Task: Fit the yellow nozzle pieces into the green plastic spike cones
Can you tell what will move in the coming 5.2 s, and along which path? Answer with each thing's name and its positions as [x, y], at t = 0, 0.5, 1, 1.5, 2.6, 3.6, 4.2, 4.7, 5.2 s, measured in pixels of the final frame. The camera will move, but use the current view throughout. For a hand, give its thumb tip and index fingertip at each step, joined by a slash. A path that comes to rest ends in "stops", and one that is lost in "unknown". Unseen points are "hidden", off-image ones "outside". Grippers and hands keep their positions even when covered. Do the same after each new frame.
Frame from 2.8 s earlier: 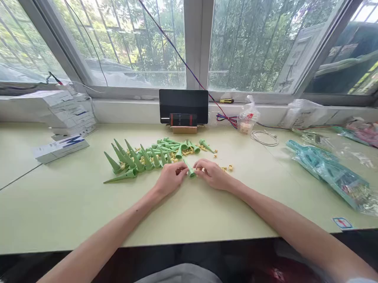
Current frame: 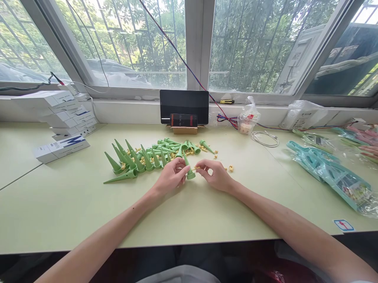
left hand: [192, 167]/[187, 170] [191, 167]/[186, 169] [191, 168]/[185, 168] [191, 169]/[186, 169] [191, 167]/[188, 167] [190, 166]/[188, 164] [190, 164]/[190, 165] [189, 163]/[193, 170] [193, 170]/[195, 163]
right hand: [197, 170]/[195, 170] [197, 171]/[194, 171] [197, 172]/[195, 174] [197, 172]/[197, 175] [196, 174]/[196, 176] [195, 175]/[195, 173] [195, 175]/[193, 173] [196, 171]/[195, 175] [199, 169]/[203, 177]

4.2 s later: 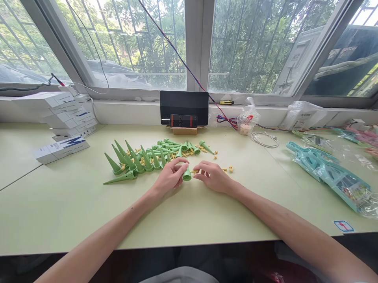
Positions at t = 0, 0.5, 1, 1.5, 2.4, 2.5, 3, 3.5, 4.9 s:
yellow nozzle piece: [193, 173] [195, 173] [196, 175] [197, 174] [200, 173] [200, 173] [200, 172] [200, 172] [201, 169]
left hand: [190, 164]/[190, 166] [189, 164]/[193, 171] [193, 171]/[195, 163] [192, 174]/[194, 159] [191, 176]/[199, 170] [190, 176]/[198, 170] [194, 172]/[196, 174] [194, 173]/[193, 172] [194, 174]/[195, 169]
right hand: [195, 176]/[193, 174] [196, 172]/[195, 176] [199, 170]/[203, 178] [199, 170]/[209, 176] [200, 167]/[209, 175] [201, 166]/[209, 174] [201, 167]/[210, 174] [201, 165]/[209, 175] [202, 163]/[206, 174]

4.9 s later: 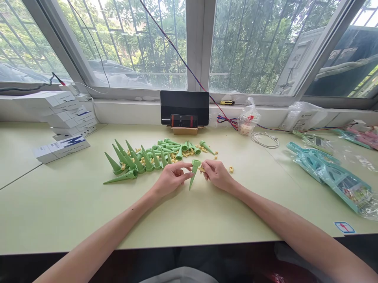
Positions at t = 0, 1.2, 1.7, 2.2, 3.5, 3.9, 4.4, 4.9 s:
left hand: [195, 174]/[195, 169] [193, 173]/[195, 164] [192, 172]/[194, 163] [189, 168]/[194, 165] [190, 169]/[194, 172] [193, 173]/[195, 170] stops

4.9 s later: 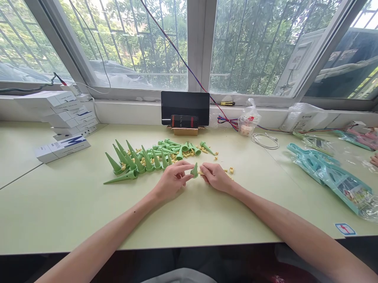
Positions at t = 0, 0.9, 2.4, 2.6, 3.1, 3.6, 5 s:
left hand: [194, 176]/[198, 170] [194, 174]/[196, 170] [195, 174]/[187, 184] [195, 171]/[192, 181] [198, 181]/[192, 181] [195, 174]/[197, 174] [195, 179]/[192, 184]
right hand: [201, 167]/[207, 178] [200, 165]/[206, 177] [198, 175]/[204, 185] [199, 173]/[203, 183] [201, 168]/[207, 178] [201, 165]/[208, 179] [199, 170]/[208, 180]

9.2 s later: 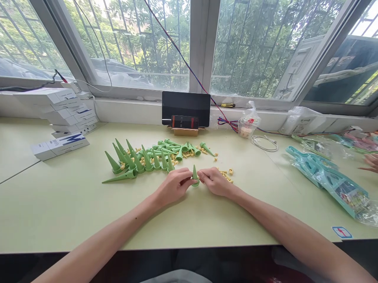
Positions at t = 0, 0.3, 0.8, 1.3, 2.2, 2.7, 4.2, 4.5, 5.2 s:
left hand: [196, 179]/[188, 187] [196, 180]/[190, 187] [198, 177]/[190, 186] [198, 177]/[195, 183] [197, 176]/[194, 184] [197, 175]/[193, 184] [198, 177]/[194, 185] [198, 177]/[195, 185] [193, 174]/[187, 181]
right hand: [198, 173]/[207, 181] [198, 173]/[208, 181] [197, 173]/[206, 183] [192, 183]/[205, 186] [194, 183]/[205, 186] [191, 183]/[205, 187] [190, 184]/[197, 192] [190, 184]/[199, 192] [196, 170]/[211, 178]

